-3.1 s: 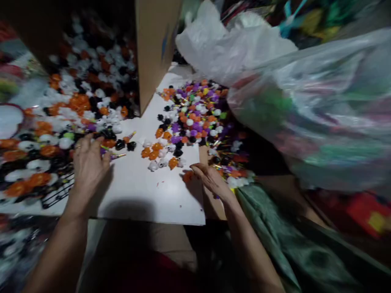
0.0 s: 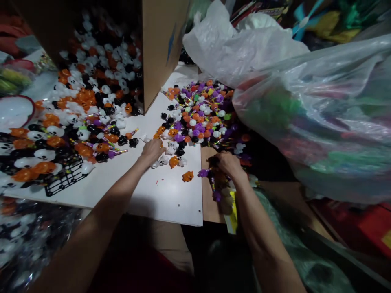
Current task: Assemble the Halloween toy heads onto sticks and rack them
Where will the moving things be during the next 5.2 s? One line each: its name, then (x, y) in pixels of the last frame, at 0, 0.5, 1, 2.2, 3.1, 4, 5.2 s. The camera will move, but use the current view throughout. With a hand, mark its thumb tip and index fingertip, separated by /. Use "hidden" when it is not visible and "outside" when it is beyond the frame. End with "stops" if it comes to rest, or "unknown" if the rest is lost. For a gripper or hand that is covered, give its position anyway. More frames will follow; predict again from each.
orange pumpkin head: (154, 155) (150, 163) (151, 165) (152, 179) (151, 183) (151, 183) hidden
toy stick with black collar: (214, 161) (162, 165) (162, 170) (164, 184) (163, 186) (162, 187) hidden
toy stick with purple collar: (203, 173) (203, 173) (203, 173) (203, 173) (203, 173) (203, 173) (198, 160)
left hand: (164, 150)/(163, 146) (149, 158)/(147, 157) (152, 161)/(147, 159) (154, 176)/(150, 172) (155, 182)/(151, 177) (158, 186)/(154, 178) (152, 163)/(151, 156)
right hand: (220, 160)/(217, 160) (165, 171)/(163, 168) (172, 176)/(166, 167) (174, 189)/(167, 180) (162, 191)/(162, 183) (165, 182)/(162, 190) (193, 164)/(192, 160)

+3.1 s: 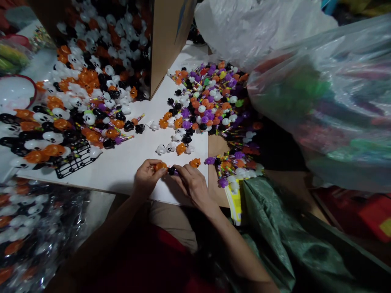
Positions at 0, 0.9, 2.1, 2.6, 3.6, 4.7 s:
white ghost head: (161, 149) (161, 149) (157, 148) (160, 159) (160, 171) hidden
toy stick with purple collar: (211, 160) (211, 160) (207, 147) (162, 169) (170, 172) hidden
left hand: (165, 168)/(160, 162) (168, 171)/(163, 164) (160, 150)/(158, 143) (160, 154)/(158, 154) (169, 179)/(163, 168) unknown
right hand: (172, 176)/(171, 168) (175, 168)/(171, 175) (202, 151)/(201, 147) (166, 173)/(165, 167) (171, 174)/(172, 179) (194, 147)/(192, 141)

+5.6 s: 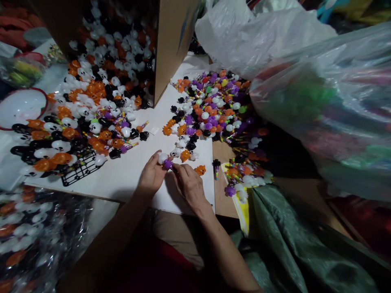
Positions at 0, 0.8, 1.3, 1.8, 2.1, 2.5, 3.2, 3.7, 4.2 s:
white ghost head: (162, 159) (160, 168) hidden hidden hidden hidden hidden hidden hidden
toy stick with purple collar: (168, 164) (169, 176) hidden hidden hidden hidden hidden hidden hidden
white ghost head: (176, 152) (176, 152) (178, 152) (182, 151) (176, 167) (166, 166) (174, 177) hidden hidden
toy stick with black collar: (216, 164) (216, 164) (217, 163) (197, 159) (184, 164) (170, 175) (179, 179) hidden hidden
orange pumpkin head: hidden (172, 130) (172, 130) (172, 130) (172, 130) (172, 130) (172, 130) (172, 130) (161, 141)
left hand: (160, 152)/(161, 151) (161, 168)/(159, 161) (180, 153)/(180, 147) (181, 156)/(182, 149) (173, 169)/(171, 162) (164, 158)/(167, 156) (175, 180)/(175, 174) (133, 133)/(129, 124) (167, 143)/(164, 138)
right hand: (174, 172)/(171, 164) (173, 175)/(170, 175) (218, 165)/(220, 163) (197, 163)/(195, 154) (186, 168)/(184, 160) (172, 178)/(169, 171) (178, 176)/(176, 180) (231, 164)/(228, 161) (222, 157)/(225, 154)

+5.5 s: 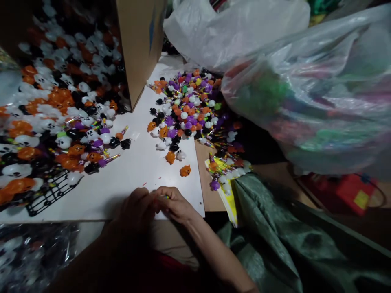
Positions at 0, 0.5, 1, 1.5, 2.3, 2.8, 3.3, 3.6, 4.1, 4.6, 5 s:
toy stick with orange collar: (156, 198) (155, 184) hidden hidden hidden hidden hidden hidden hidden hidden hidden
white ghost head: (161, 146) (161, 146) (161, 146) (163, 144) (144, 166) (111, 142) hidden hidden hidden hidden hidden
toy stick with white collar: hidden hidden hidden (199, 143) (153, 172) (123, 153) hidden hidden hidden hidden hidden
orange pumpkin head: (170, 157) (170, 157) (170, 157) (170, 157) (170, 157) (170, 157) (172, 156) (160, 166) (155, 176) (160, 180) (163, 183)
toy stick with orange collar: hidden hidden hidden hidden hidden hidden (200, 157) (172, 164) (165, 174) (170, 179) (174, 184)
right hand: (156, 195)/(154, 200) (156, 187)/(159, 187) (181, 168)/(182, 171) (197, 152)/(196, 151) (157, 175)/(157, 178) (194, 157)/(194, 159) (206, 154)/(204, 148) (179, 167)/(176, 164) (172, 176)/(168, 172) (174, 183)/(170, 187) (176, 190)/(175, 182)

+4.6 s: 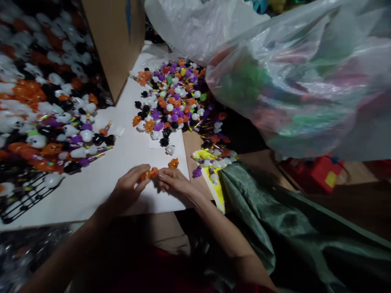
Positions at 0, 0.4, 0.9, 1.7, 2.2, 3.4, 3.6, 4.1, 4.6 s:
black toy head: hidden hidden hidden (135, 104) (133, 107) (125, 172) (133, 183) (139, 185) hidden
toy stick with orange collar: hidden hidden hidden hidden (152, 144) (143, 173) (144, 180) (148, 182) hidden
left hand: (147, 183)/(152, 173) (154, 180)/(155, 175) (130, 180)/(140, 171) (143, 122)/(145, 119) (149, 119)/(150, 114) (130, 169)/(136, 164) (140, 183)/(143, 174) (138, 186)/(143, 178) (150, 132)/(148, 130)
right hand: (157, 176)/(155, 181) (159, 183)/(159, 176) (162, 169)/(161, 173) (184, 122)/(187, 122) (155, 151)/(156, 151) (142, 176)/(141, 174) (142, 179)/(144, 187) (149, 172)/(150, 182) (163, 131)/(160, 131)

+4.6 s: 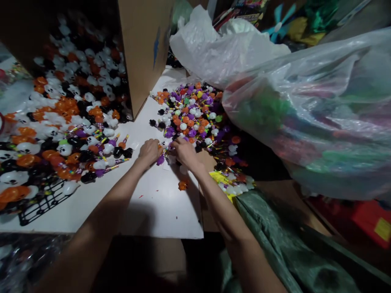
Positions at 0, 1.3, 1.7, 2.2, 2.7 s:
orange pumpkin head: (159, 149) (147, 186) (137, 198) hidden hidden
toy stick with purple collar: (175, 143) (155, 190) (147, 199) hidden hidden
white ghost head: hidden (155, 145) (155, 145) (160, 140) (151, 176)
left hand: (163, 150)/(161, 147) (148, 190)/(148, 183) (131, 200)/(139, 194) (165, 145)/(166, 141) (151, 175)/(152, 169)
right hand: (176, 149)/(173, 148) (154, 194)/(154, 191) (158, 193)/(157, 190) (214, 146)/(209, 145) (170, 183)/(165, 181)

